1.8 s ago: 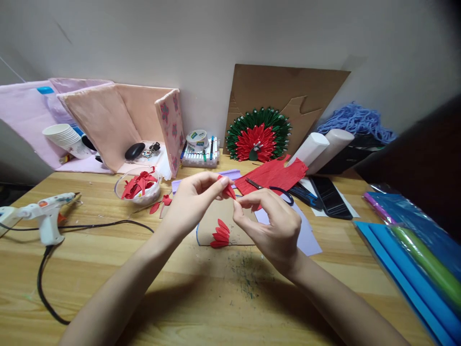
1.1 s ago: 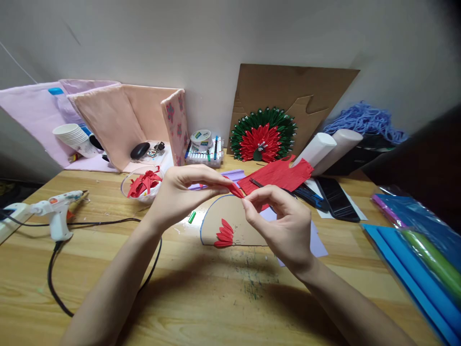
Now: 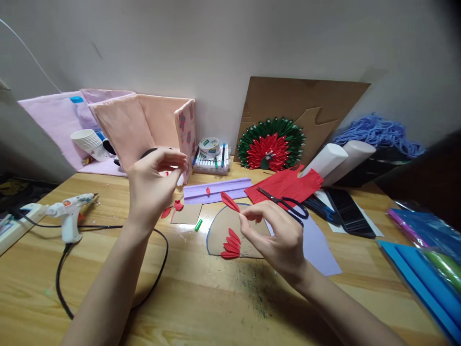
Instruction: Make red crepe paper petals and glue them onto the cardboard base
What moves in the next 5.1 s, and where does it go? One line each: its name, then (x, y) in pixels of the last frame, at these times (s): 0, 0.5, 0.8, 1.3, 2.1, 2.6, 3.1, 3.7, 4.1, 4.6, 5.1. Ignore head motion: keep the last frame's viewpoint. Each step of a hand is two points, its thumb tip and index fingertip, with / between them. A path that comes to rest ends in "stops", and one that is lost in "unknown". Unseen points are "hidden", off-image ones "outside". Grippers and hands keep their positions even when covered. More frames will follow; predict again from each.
red crepe paper petal: (230, 202) (227, 206) (227, 203) (226, 203) (237, 205) (239, 214) (238, 223) (238, 229) stops
left hand: (191, 167)/(190, 160) (227, 195)/(228, 188) (193, 171)/(191, 167) (218, 187)/(220, 183) (250, 218)/(248, 206) (248, 225)/(246, 222) (245, 233)/(244, 233) (247, 240)/(246, 239) (246, 240)/(248, 239) (242, 230)/(247, 229) (244, 230)/(247, 228)
right hand: (247, 215)/(244, 220) (243, 218)/(238, 223) (243, 215)/(241, 221) (242, 215)/(240, 219) (249, 217)/(249, 219) (256, 232)/(255, 231) (262, 240)/(262, 239) stops

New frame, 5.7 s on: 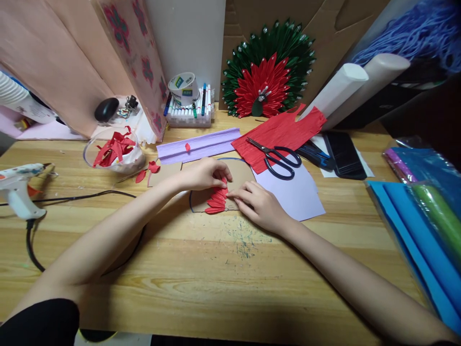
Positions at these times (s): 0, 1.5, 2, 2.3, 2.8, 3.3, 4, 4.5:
red crepe paper petal: (224, 186) (223, 187) (222, 188) (222, 188) (195, 167) (244, 204) stops
fan-shaped cardboard base with red petals: (225, 186) (225, 186) (225, 186) (227, 187) (196, 166) (239, 205) stops
left hand: (226, 186)/(231, 182) (225, 180)/(228, 179) (219, 175)/(221, 176) (200, 169)/(201, 172) (171, 166)/(162, 178) (212, 213)/(205, 227) (238, 203)/(235, 203) (237, 202)/(235, 203)
right hand: (237, 199)/(227, 196) (236, 199)/(227, 195) (237, 192)/(235, 192) (247, 206)/(249, 187) (260, 190)/(260, 181) (258, 176)/(259, 160) (247, 199)/(246, 201) (248, 200)/(247, 203)

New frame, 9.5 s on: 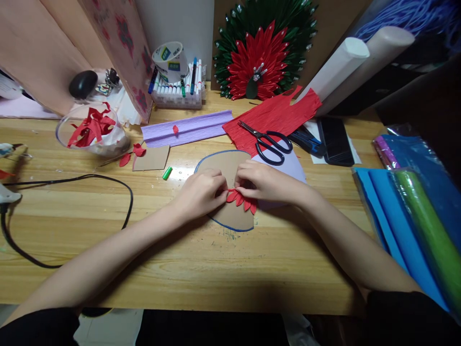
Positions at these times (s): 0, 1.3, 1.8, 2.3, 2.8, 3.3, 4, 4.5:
red crepe paper petal: (232, 191) (234, 191) (232, 190) (228, 191) (230, 194) (207, 151) (202, 129) (201, 136)
fan-shaped cardboard base with red petals: (227, 189) (227, 189) (227, 189) (224, 192) (225, 194) (211, 144) (216, 122) (215, 126)
left hand: (226, 191)/(223, 193) (228, 191)/(224, 194) (225, 187)/(222, 189) (196, 186)/(191, 196) (201, 187)/(195, 178) (181, 148)/(187, 147) (183, 87)/(167, 70) (204, 120)/(196, 122)
right hand: (239, 186)/(241, 188) (247, 184)/(247, 189) (244, 187)/(243, 193) (244, 171)/(241, 154) (234, 177)/(230, 152) (240, 129)/(233, 123) (251, 116)/(247, 109) (247, 118)/(243, 110)

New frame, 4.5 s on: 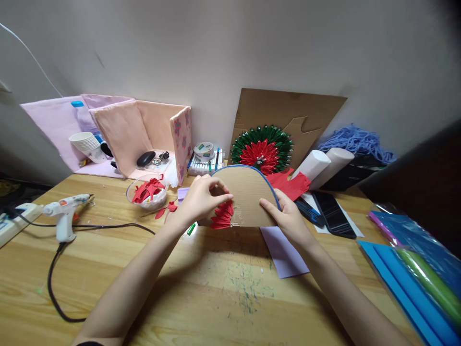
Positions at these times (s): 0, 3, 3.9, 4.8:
red crepe paper petal: (230, 205) (226, 196) (232, 222) (232, 222)
fan-shaped cardboard base with red petals: (238, 198) (229, 195) (239, 222) (239, 222)
black scissors: (274, 207) (274, 207) (285, 194) (319, 198)
red crepe paper sheet: (288, 185) (288, 185) (283, 193) (305, 152)
left hand: (233, 196)/(227, 195) (214, 176)/(213, 182) (247, 192)/(240, 187) (240, 162)/(233, 159)
right hand: (260, 198)/(257, 190) (312, 246)/(301, 237) (287, 203)/(288, 196) (321, 185)/(302, 190)

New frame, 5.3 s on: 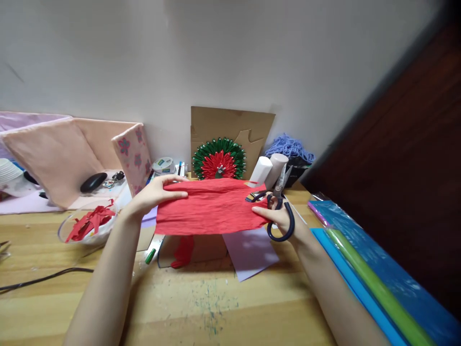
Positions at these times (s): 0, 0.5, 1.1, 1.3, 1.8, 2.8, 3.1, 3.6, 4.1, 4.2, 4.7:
black scissors: (278, 204) (270, 215) (230, 252) (228, 245) (233, 239) (228, 243) (229, 244) (229, 246) (228, 247) (226, 247) (224, 251)
red crepe paper sheet: (211, 206) (225, 192) (164, 147) (179, 156) (189, 170) (195, 173) (202, 175) (202, 180) (206, 181) (206, 182) (205, 190)
left hand: (188, 190)/(187, 182) (239, 198)/(241, 201) (200, 177)/(198, 184) (208, 182)/(206, 185) (213, 187)/(211, 187) (211, 187)/(210, 187) (217, 192)/(215, 194) (215, 191)/(209, 196) (217, 198)/(212, 200) (215, 199)/(212, 201) (208, 199)/(203, 200)
right hand: (253, 206)/(254, 199) (246, 206)/(249, 203) (232, 237)/(217, 260) (234, 230)/(214, 254) (242, 224)/(221, 248) (231, 233)/(221, 249) (235, 232)/(221, 249) (225, 240)/(221, 251) (231, 236)/(220, 252) (227, 239)/(220, 253) (223, 248)/(220, 258)

